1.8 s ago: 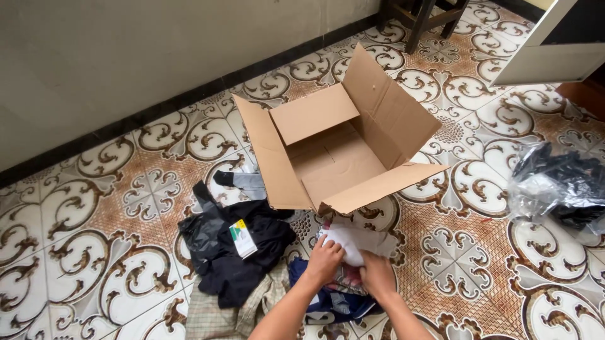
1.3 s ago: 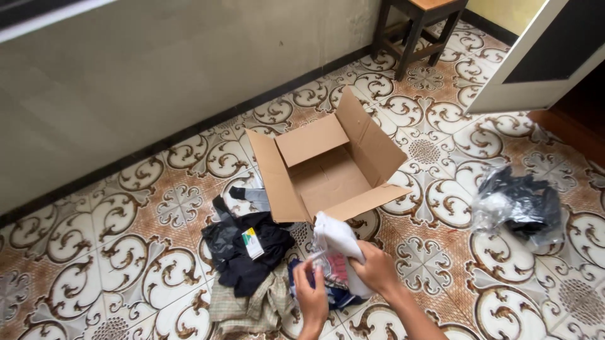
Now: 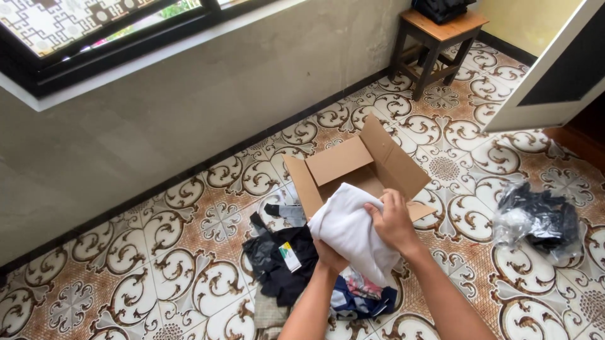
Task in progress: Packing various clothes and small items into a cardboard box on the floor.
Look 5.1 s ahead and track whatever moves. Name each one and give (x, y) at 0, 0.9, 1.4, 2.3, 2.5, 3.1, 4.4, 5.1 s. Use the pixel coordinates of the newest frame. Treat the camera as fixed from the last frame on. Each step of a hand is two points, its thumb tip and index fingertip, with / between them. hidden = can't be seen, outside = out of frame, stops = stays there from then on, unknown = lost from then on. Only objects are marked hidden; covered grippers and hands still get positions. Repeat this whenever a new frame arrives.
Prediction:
open cardboard box: (354, 178) (354, 178) (354, 178) (354, 178) (357, 190) (374, 188) (371, 190) (366, 176)
folded white garment: (354, 229) (366, 206) (366, 189) (357, 201) (356, 182) stops
left hand: (313, 221)/(349, 208) (347, 184)/(350, 180) (347, 181)/(344, 184) (355, 208)/(343, 206) (376, 223)/(357, 210) (380, 230)/(368, 218) (338, 188)/(327, 177) (346, 158)/(339, 146)
right hand: (367, 205)/(380, 198) (384, 191)/(379, 189) (370, 168)/(368, 161) (366, 204)/(367, 195) (384, 219)/(382, 207) (386, 219)/(394, 213) (394, 177)/(400, 161) (368, 148)/(374, 137)

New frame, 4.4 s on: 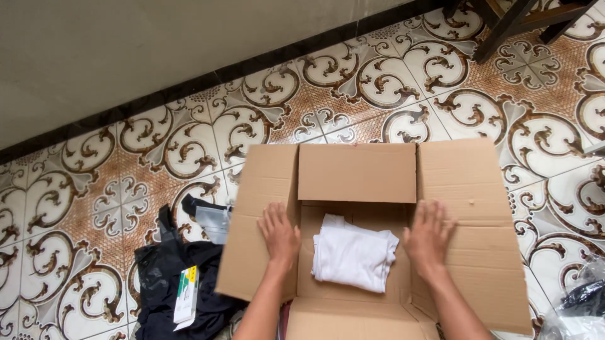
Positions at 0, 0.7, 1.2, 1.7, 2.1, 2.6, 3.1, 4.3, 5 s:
open cardboard box: (357, 241) (354, 220) (338, 184) (335, 178) (339, 176) (343, 173) (365, 189) stops
pink and white patterned garment: hidden hidden hidden hidden hidden hidden hidden (312, 310) (239, 312)
left hand: (296, 226)/(280, 201) (320, 179)/(309, 153) (306, 143)/(306, 101) (282, 126)/(295, 84) (292, 130)/(296, 99) (288, 129)/(297, 108) (316, 158)/(307, 133) (323, 332)/(308, 309) (230, 330)/(237, 320)
right hand: (407, 231)/(429, 205) (371, 168)/(390, 148) (364, 138)/(374, 99) (395, 124)/(379, 92) (382, 132)/(384, 98) (384, 129)/(384, 104) (360, 167)/(366, 138) (350, 315)/(326, 289) outside/(286, 300)

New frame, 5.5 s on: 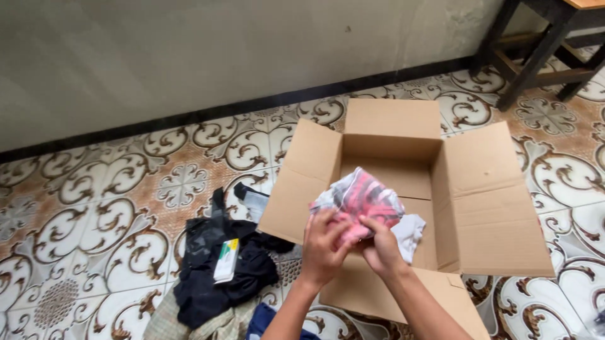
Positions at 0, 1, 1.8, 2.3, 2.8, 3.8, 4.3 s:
folded white garment: (408, 234) (408, 234) (356, 214) hidden hidden hidden hidden
pink and white patterned garment: (358, 205) (398, 237) (377, 243) (389, 234) (352, 227) stops
dark navy shorts: (225, 279) (225, 279) (225, 279) (225, 279) (225, 279) (237, 242) (238, 237)
small white, green and yellow carton: (226, 261) (226, 261) (226, 261) (226, 261) (226, 261) (195, 288) (165, 290)
left hand: (354, 241)/(346, 222) (383, 234)/(352, 220) (358, 246)/(369, 227) (346, 239)/(345, 224) (257, 264)/(243, 255) (216, 303)/(192, 298) (214, 249)/(240, 234)
right hand: (363, 219)/(354, 215) (405, 236)/(424, 239) (384, 243)/(392, 226) (347, 237)/(349, 218) (275, 267)/(282, 247) (248, 236)/(255, 227) (248, 264)/(249, 250)

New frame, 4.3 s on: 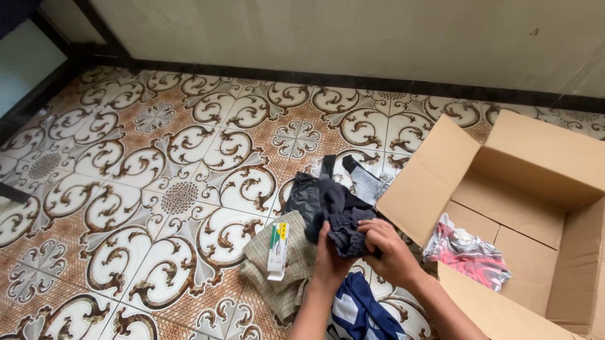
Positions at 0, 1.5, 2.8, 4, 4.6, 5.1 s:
dark navy shorts: (344, 222) (379, 239) (423, 239) (466, 248) (564, 218) (586, 298)
left hand: (323, 227)/(349, 220) (378, 176)/(357, 172) (393, 160)/(380, 165) (413, 256)/(424, 224) (432, 241)/(444, 261) (410, 221)/(447, 211)
right hand: (362, 258)/(373, 246) (394, 198)/(390, 183) (432, 165)/(419, 153) (511, 196)/(505, 187) (574, 148)/(574, 147) outside

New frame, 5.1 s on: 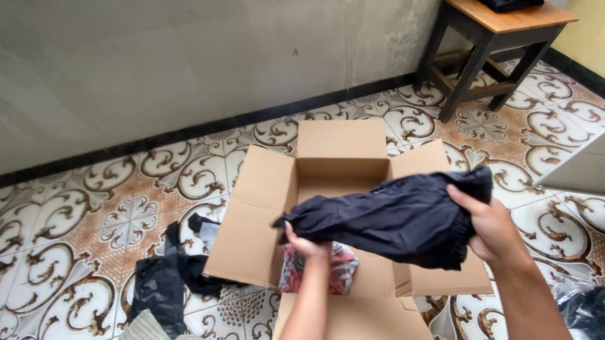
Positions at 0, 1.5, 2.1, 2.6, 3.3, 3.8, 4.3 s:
dark navy shorts: (392, 219) (354, 234) (367, 250) (366, 245) (369, 257) (348, 220) (339, 256)
left hand: (283, 222)/(307, 200) (342, 247)/(317, 220) (336, 240)/(335, 236) (336, 209)/(332, 207) (361, 257)/(329, 208) (331, 205)/(331, 196) (326, 232)/(313, 231)
right hand: (453, 189)/(445, 184) (363, 221)/(349, 208) (374, 233)/(352, 227) (351, 232)/(350, 224) (354, 246)/(337, 235) (362, 213)/(360, 197) (352, 242)/(354, 241)

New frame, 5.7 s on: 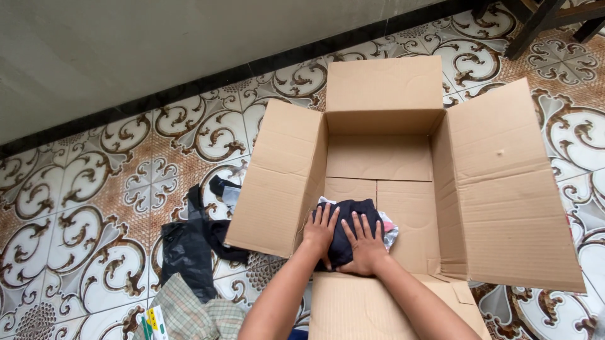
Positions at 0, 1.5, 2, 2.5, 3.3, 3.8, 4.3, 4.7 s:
dark navy shorts: (350, 229) (344, 252) stops
small white, green and yellow carton: (154, 324) (154, 324) (154, 324) (124, 333) (156, 326) outside stops
beige plaid garment: (194, 314) (194, 314) (194, 314) (189, 328) (195, 267) (170, 255) outside outside
left hand: (328, 269)/(337, 209) (291, 261)/(282, 240) (248, 305)/(233, 294) (205, 318)/(177, 312) (262, 302)/(242, 300) (213, 289)/(216, 273) (61, 225)/(130, 193) (26, 85)/(81, 71)
right hand: (338, 272)/(346, 219) (316, 250)/(313, 216) (260, 307)/(260, 285) (211, 317)/(232, 289) (241, 246)/(238, 237) (188, 199)/(184, 197) (161, 82)/(148, 98) outside

